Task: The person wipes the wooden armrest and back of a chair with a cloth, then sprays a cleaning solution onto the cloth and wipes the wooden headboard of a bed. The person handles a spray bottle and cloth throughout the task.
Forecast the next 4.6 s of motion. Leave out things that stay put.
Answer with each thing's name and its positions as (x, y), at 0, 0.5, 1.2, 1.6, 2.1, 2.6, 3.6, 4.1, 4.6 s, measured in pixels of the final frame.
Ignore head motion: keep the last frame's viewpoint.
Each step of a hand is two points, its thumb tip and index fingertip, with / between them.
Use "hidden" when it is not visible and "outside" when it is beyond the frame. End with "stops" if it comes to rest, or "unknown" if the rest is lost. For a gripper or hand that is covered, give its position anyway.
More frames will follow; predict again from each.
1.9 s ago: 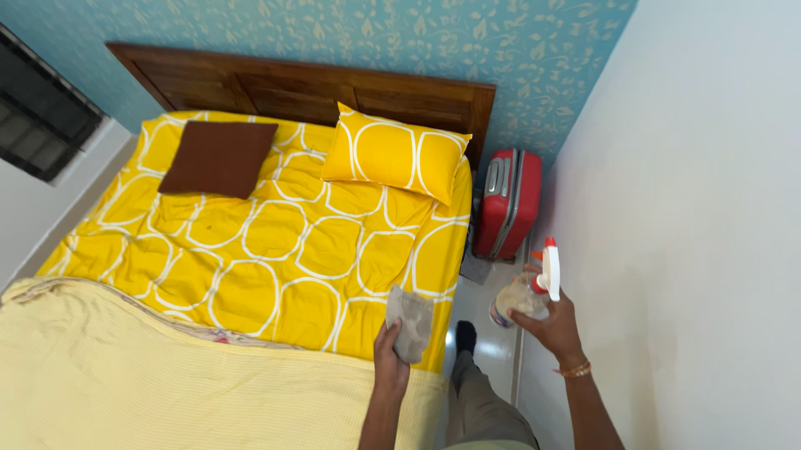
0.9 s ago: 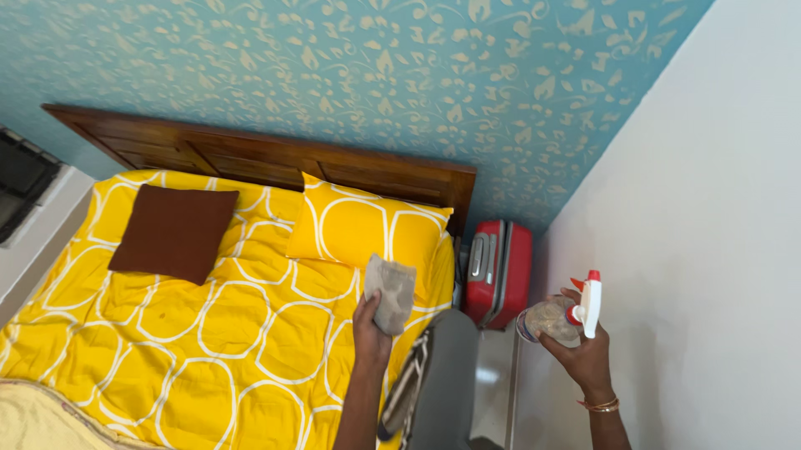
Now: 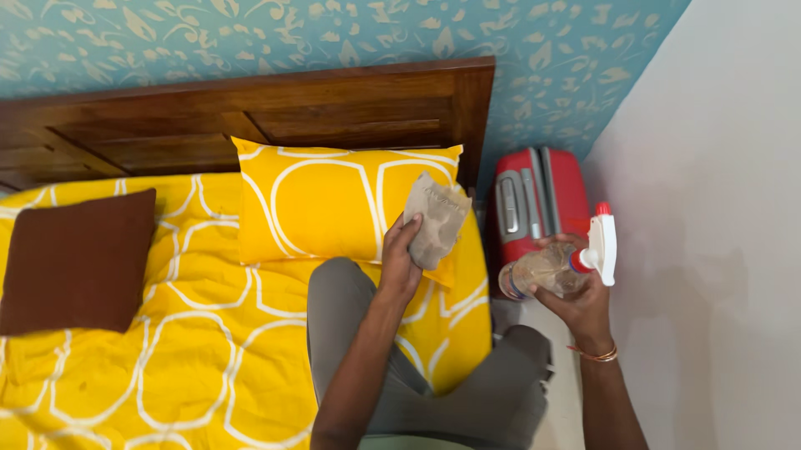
grey cleaning cloth: (437, 219) (413, 170) (404, 207) (410, 255) (427, 275) (425, 301) (364, 313) (362, 315) (371, 299)
clear spray bottle with red and white nozzle: (556, 266) (505, 252) (463, 233) (444, 264) (463, 286) (454, 314) (397, 347) (390, 364) (387, 363)
left hand: (415, 222)/(424, 207) (398, 166)/(407, 158) (389, 203)/(398, 193) (394, 252)/(405, 240) (411, 271)/(421, 258) (412, 297)/(426, 286) (349, 314)/(362, 301) (347, 315)/(355, 302) (360, 299)/(372, 292)
right hand: (528, 291)/(557, 242) (469, 266)/(502, 220) (446, 203)/(467, 165) (429, 218)/(441, 192) (458, 239)/(465, 236) (430, 274)/(440, 266) (361, 332)/(371, 310) (378, 384)/(378, 330) (379, 325)/(390, 292)

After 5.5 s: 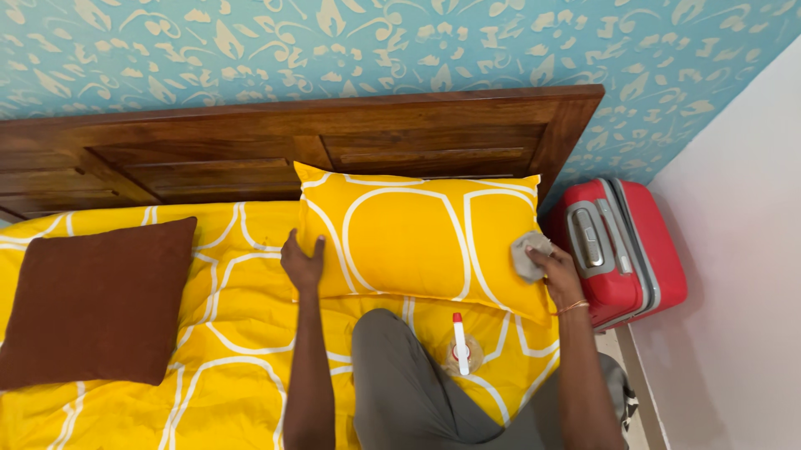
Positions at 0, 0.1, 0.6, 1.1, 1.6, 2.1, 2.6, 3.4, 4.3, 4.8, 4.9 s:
grey cleaning cloth: (529, 254) (531, 252) (492, 234) (317, 250) (346, 233) (558, 94) (432, 99) (540, 86) (545, 72) (527, 62) (485, 68)
yellow pillow with white circles: (419, 240) (422, 238) (369, 247) (239, 347) (279, 289) stops
left hand: (324, 239)/(298, 232) (318, 240)/(291, 237) (266, 288)/(251, 286) outside (236, 325)/(218, 313) (406, 153)/(393, 121) (420, 131)/(409, 87) (428, 132)/(423, 75) (421, 103)/(424, 54) (442, 87)/(426, 53) (441, 85)/(425, 60)
right hand: (529, 252)/(529, 243) (528, 250)/(526, 240) (487, 237)/(486, 229) (320, 253)/(316, 251) (353, 233)/(344, 224) (542, 117)/(561, 91) (431, 127)/(427, 98) (547, 105)/(547, 74) (546, 90)/(552, 56) (522, 90)/(525, 54) (485, 100)/(483, 64)

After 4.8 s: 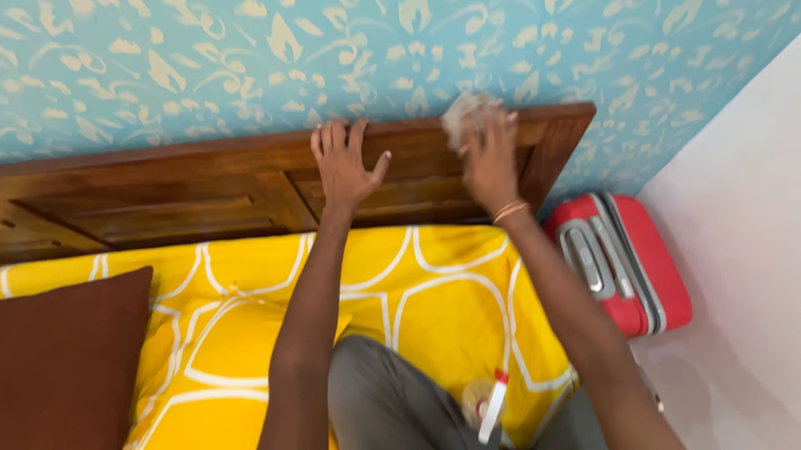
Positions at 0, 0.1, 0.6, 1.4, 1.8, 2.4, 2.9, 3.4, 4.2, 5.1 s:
grey cleaning cloth: (469, 117) (426, 128) (517, 120) (475, 125) (491, 120) (544, 105) (463, 119) (533, 107) (484, 129) (494, 141)
left hand: (385, 152)/(362, 121) (382, 151)/(361, 128) (371, 144)/(354, 128) (374, 144)/(357, 129) (373, 143)/(357, 128) (373, 140)/(358, 125) (373, 138)/(360, 123) (375, 138)/(361, 122) (374, 142)/(361, 127) (437, 162)/(420, 128)
right hand: (468, 145)/(465, 112) (432, 158)/(423, 126) (524, 146)/(520, 116) (475, 145)/(461, 138) (492, 142)/(475, 121) (551, 131)/(543, 104) (461, 150)/(444, 111) (527, 141)/(525, 104) (489, 145)/(481, 138) (509, 166)/(502, 148)

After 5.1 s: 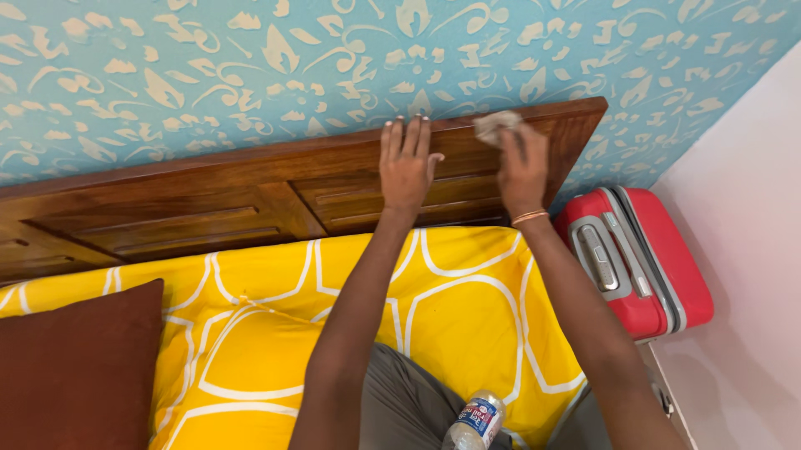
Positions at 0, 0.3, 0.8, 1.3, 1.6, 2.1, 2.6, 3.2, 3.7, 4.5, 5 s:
grey cleaning cloth: (497, 126) (528, 121) (492, 112) (486, 118) (484, 127) (566, 132) (503, 111) (464, 127) (569, 130) (557, 94) (439, 116)
left hand: (439, 152)/(421, 118) (437, 142)/(422, 110) (440, 139)/(428, 108) (436, 138)/(426, 109) (438, 140)/(428, 109) (434, 135)/(425, 106) (434, 138)/(425, 110) (433, 139)/(429, 110) (433, 137)/(422, 109) (431, 135)/(420, 106) (422, 140)/(422, 109)
right hand: (513, 151)/(506, 133) (526, 135)/(535, 111) (494, 130)/(496, 114) (489, 130)/(488, 120) (490, 137)/(488, 126) (575, 126)/(584, 123) (514, 133)/(504, 107) (471, 145)/(461, 123) (558, 145)/(568, 121) (550, 105)/(562, 78) (454, 134)/(442, 111)

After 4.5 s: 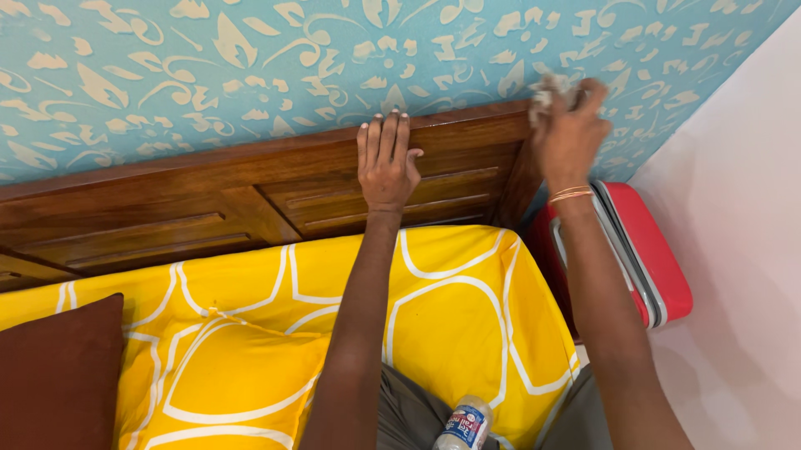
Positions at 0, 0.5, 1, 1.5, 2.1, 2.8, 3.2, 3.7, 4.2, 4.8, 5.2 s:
grey cleaning cloth: (549, 99) (424, 122) (564, 135) (442, 140) (541, 137) (514, 152) (432, 171) (509, 156) (462, 141) (553, 160) (502, 124)
right hand: (541, 111)/(554, 82) (440, 141)/(427, 117) (555, 150)/(565, 130) (448, 153)/(439, 140) (526, 150)/(537, 131) (505, 165)/(516, 144) (429, 187)/(422, 178) (503, 169)/(508, 153) (466, 161)/(464, 141) (543, 164)/(559, 151) (503, 143)/(501, 112)

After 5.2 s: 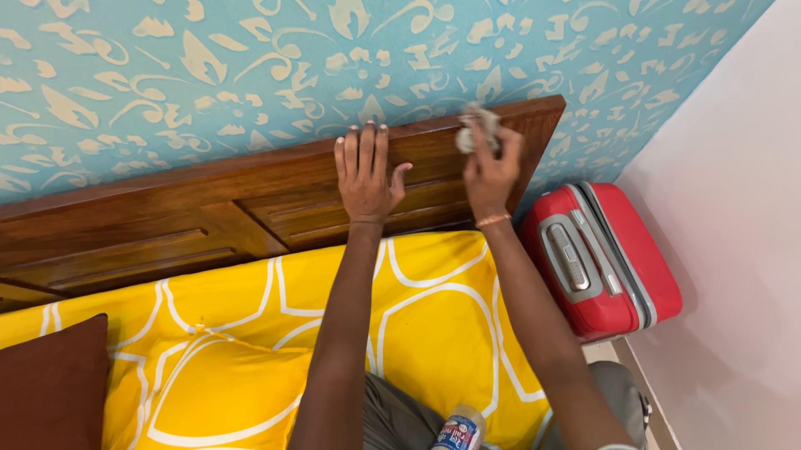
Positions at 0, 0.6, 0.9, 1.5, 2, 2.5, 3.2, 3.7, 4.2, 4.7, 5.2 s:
grey cleaning cloth: (477, 130) (490, 115) (412, 134) (385, 132) (339, 143) (383, 132) (388, 131) (340, 153) (378, 148) (367, 163) (380, 145)
left hand: (406, 157)/(382, 125) (402, 158)/(377, 121) (395, 157)/(375, 116) (385, 162)/(402, 131) (357, 157)/(360, 135) (383, 155)/(398, 133) (385, 166)/(417, 139) (317, 169)/(354, 154) (356, 164)/(395, 147) (355, 184)/(379, 172) (350, 174)/(399, 161)
right hand: (480, 149)/(474, 119) (483, 147)/(489, 111) (417, 155)/(416, 114) (461, 125)/(460, 117) (473, 126)/(474, 119) (466, 126)/(470, 113) stops

